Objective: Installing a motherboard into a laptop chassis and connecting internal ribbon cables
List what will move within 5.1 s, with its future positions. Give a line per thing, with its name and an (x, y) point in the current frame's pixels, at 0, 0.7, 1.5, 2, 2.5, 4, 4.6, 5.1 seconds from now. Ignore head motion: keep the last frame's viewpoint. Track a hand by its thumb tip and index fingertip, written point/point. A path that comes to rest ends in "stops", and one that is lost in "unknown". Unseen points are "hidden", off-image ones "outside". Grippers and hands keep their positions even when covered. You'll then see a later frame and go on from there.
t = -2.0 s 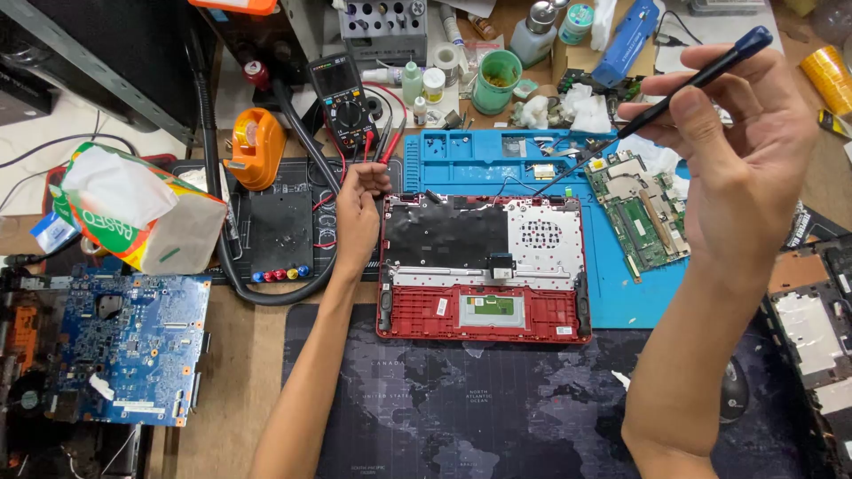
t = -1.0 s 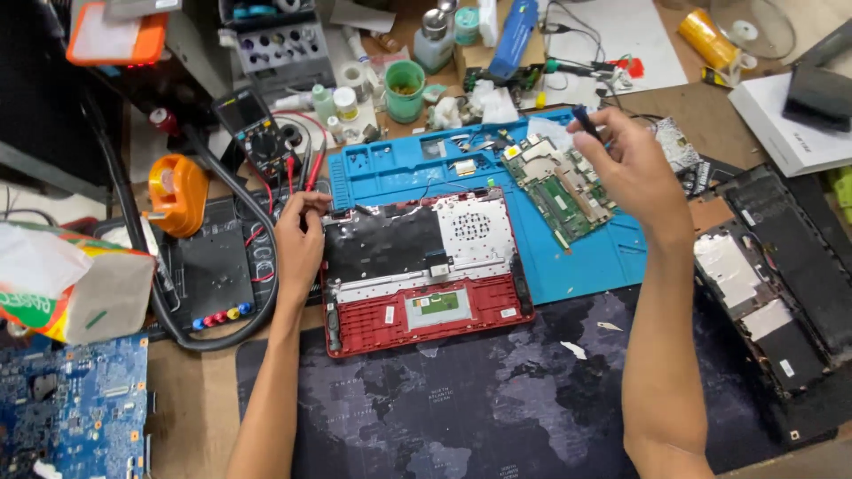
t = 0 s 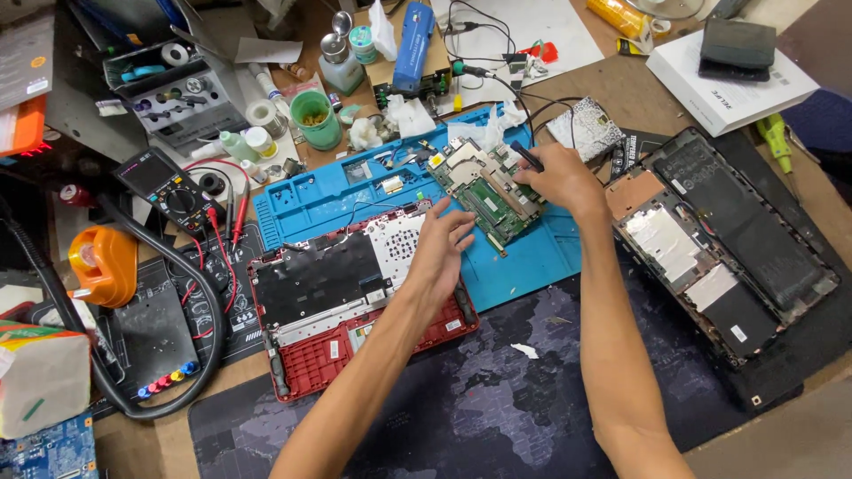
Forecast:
blue-black precision screwdriver: (530, 158) (529, 186) (457, 221) (424, 212) (392, 188) (400, 185) (382, 200) (363, 218)
green laptop motherboard: (485, 192) (492, 241) (391, 268) (322, 295) (312, 289) (290, 291) (252, 257) (273, 268)
left hand: (473, 213)/(449, 197) (464, 244)/(459, 249) (365, 298)/(350, 266) (291, 334)/(276, 298) (280, 329)/(269, 313) (259, 328)/(248, 346) (237, 311)/(180, 273) (256, 308)/(210, 267)
right hand: (515, 178)/(518, 171) (511, 213)/(506, 203) (438, 240)/(440, 222) (403, 224)/(407, 215) (394, 194)/(384, 181) (387, 192)/(385, 176) (360, 209)/(359, 198) (338, 239)/(337, 228)

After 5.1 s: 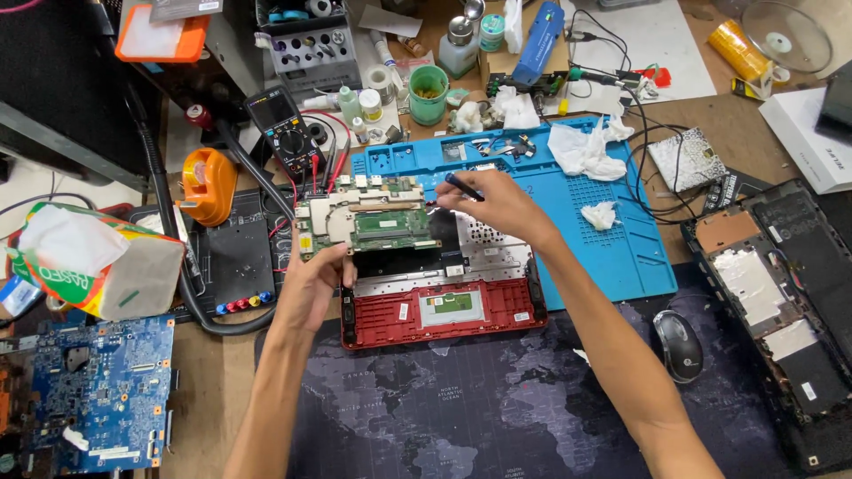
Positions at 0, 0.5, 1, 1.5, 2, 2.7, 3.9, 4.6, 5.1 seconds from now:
blue-black precision screwdriver: (466, 189) (475, 173) (476, 181) (466, 186) (461, 192) (462, 192) (458, 195) (454, 198) (454, 184)
green laptop motherboard: (365, 220) (397, 213) (403, 222) (399, 225) (398, 236) (400, 236) stops
left hand: (344, 252)/(306, 206) (377, 250)/(346, 205) (352, 233)/(349, 210) (347, 234)/(337, 214) (346, 245)/(336, 227) (348, 245)/(340, 225) (349, 247)/(338, 216) (386, 252)/(385, 227) (354, 216)/(366, 204)
right hand: (439, 203)/(437, 194) (444, 194)/(447, 183) (453, 203)/(454, 188) (440, 206)/(437, 184) (437, 214)/(434, 194) (444, 217)/(442, 196) (440, 216)/(445, 196) (443, 217)/(448, 198) (441, 194)/(444, 174)

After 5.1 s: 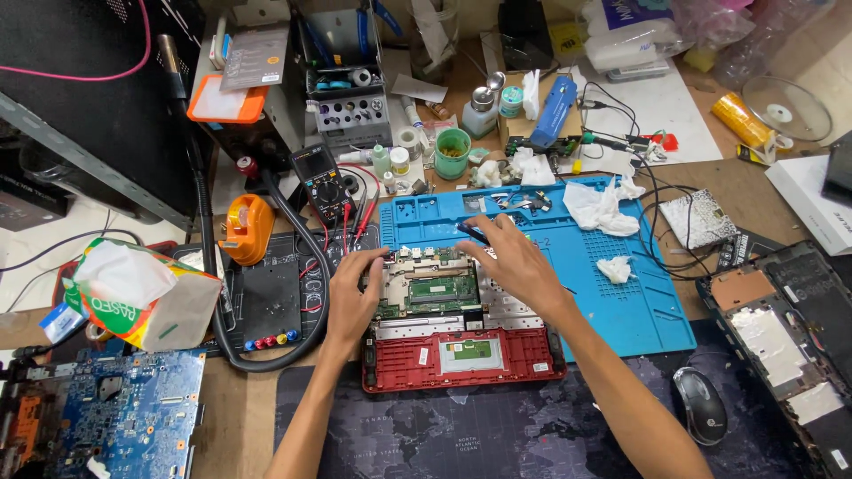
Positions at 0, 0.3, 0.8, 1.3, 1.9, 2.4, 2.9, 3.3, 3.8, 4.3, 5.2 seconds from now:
blue-black precision screwdriver: (475, 234) (487, 221) (483, 252) (479, 250) (480, 247) (481, 248) (479, 252) (482, 255) (483, 257) (479, 228) (355, 152)
left hand: (380, 261)/(391, 250) (373, 255)/(383, 242) (405, 283)/(411, 272) (391, 251)/(407, 251) (395, 252)/(403, 250) (397, 251)/(400, 248) (396, 257)/(396, 245) (395, 257)/(399, 241) (390, 251)/(396, 242) (371, 241)/(384, 236) (365, 223)/(378, 222)
right hand: (463, 244)/(466, 225) (484, 231)/(477, 219) (479, 266)/(476, 245) (467, 278)/(471, 256) (469, 275)/(471, 252) (467, 272)/(471, 249) (466, 276)/(466, 253) (473, 275)/(469, 250) (464, 264)/(467, 252) (479, 231)/(470, 218) (365, 160)/(360, 153)

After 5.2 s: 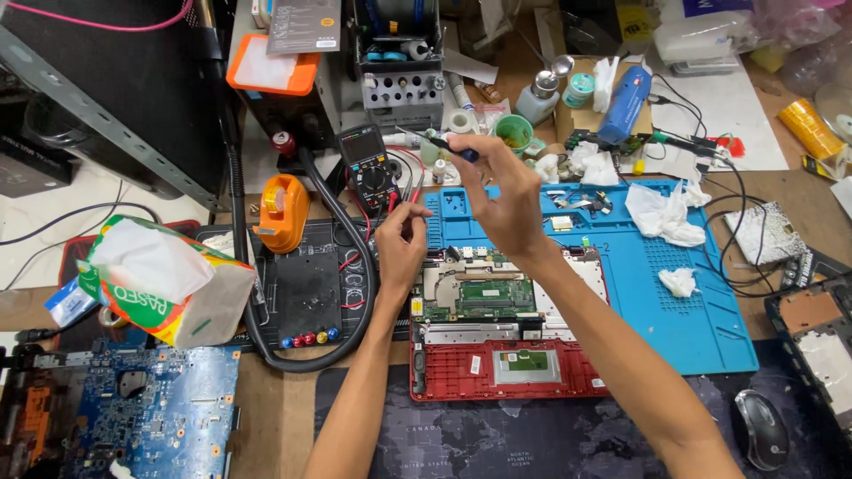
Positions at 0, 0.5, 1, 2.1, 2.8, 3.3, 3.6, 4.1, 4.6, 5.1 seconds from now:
blue-black precision screwdriver: (442, 144) (389, 92) hidden hidden hidden hidden hidden hidden hidden hidden
metal tweezers: hidden hidden hidden hidden (523, 171) (614, 212) (633, 212) (615, 247) (600, 235) (619, 210)
left hand: (417, 217)/(433, 217) (415, 216)/(428, 215) (414, 217)/(428, 214) (417, 215)/(431, 215) (421, 220)/(436, 219) (423, 221)/(441, 220) (430, 223)/(444, 223) (425, 254)/(417, 245) (434, 265)/(429, 246) (431, 248)/(429, 238)
right hand: (452, 153)/(449, 146) (384, 100)/(387, 79) (367, 99)/(367, 93) (421, 90)/(423, 93) (513, 168)/(505, 162) (623, 219)/(610, 211) (633, 215)/(626, 206) (596, 262)/(599, 261) (592, 256)/(593, 255) (625, 224)/(622, 188)

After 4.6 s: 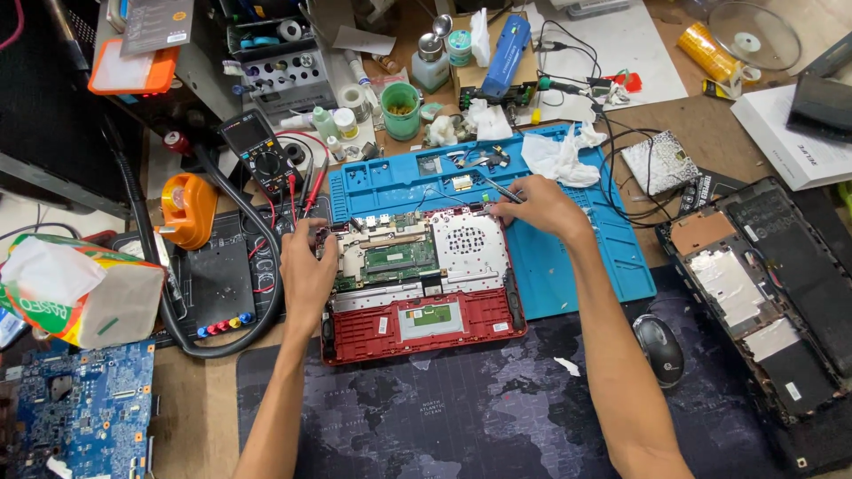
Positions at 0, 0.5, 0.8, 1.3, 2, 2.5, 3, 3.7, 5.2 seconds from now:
metal tweezers: (499, 188) (501, 159) (501, 145) (475, 168) (479, 160) (476, 162) (498, 147) (507, 148) (536, 138)
left hand: (331, 239)/(325, 221) (328, 223)/(327, 214) (388, 208)/(386, 200) (432, 230)/(435, 219) stops
right hand: (493, 209)/(498, 208) (508, 172)/(502, 137) (501, 163)/(493, 137) (466, 168)/(455, 158) (468, 163)/(464, 161) (464, 165)/(458, 163) (486, 153)/(485, 149) (493, 153)/(493, 150) (525, 135)/(525, 138)

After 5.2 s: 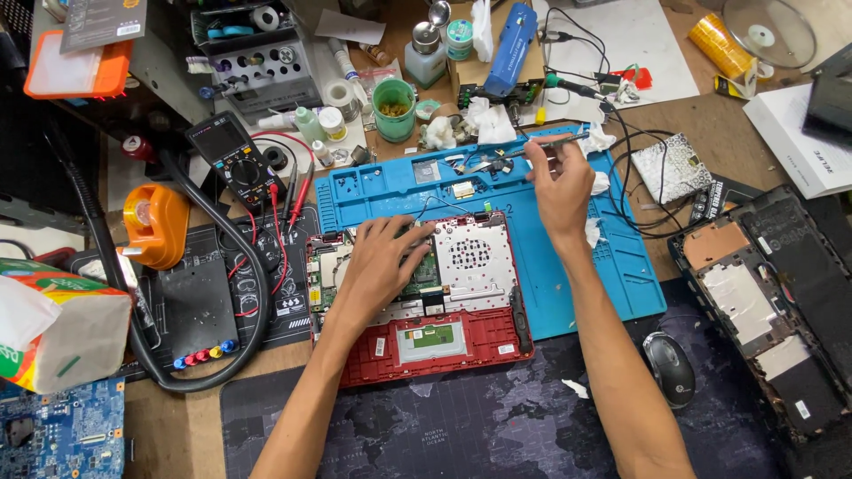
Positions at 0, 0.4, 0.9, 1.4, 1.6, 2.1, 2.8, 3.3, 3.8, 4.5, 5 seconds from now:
metal tweezers: (546, 145) (544, 149) (568, 142) (553, 148) (546, 150) (563, 142) (481, 171) (459, 186) (455, 204) (455, 264) (475, 285)
small ribbon cable with black ends: hidden hidden (494, 161) (494, 161) (490, 164) (496, 148) (400, 196) (380, 210) (377, 225) (380, 281) (404, 311)
left hand: (427, 246)/(434, 231) (427, 244)/(433, 231) (427, 245)/(433, 231) (427, 246)/(434, 232) (427, 246)/(434, 231) (426, 245)/(433, 231) (423, 228)/(416, 211) (409, 223)/(406, 212) (405, 245)/(401, 223) (403, 293)/(403, 262) (413, 339)/(401, 340)
right hand: (534, 142)/(533, 145) (537, 147)/(537, 148) (555, 137)/(554, 138) (543, 145)/(549, 144) (532, 150)/(537, 149) (560, 131)/(564, 135) (475, 167)/(481, 165) (453, 186)/(458, 182) (443, 207)/(448, 199) (447, 268)/(448, 260) (465, 289)/(467, 280)

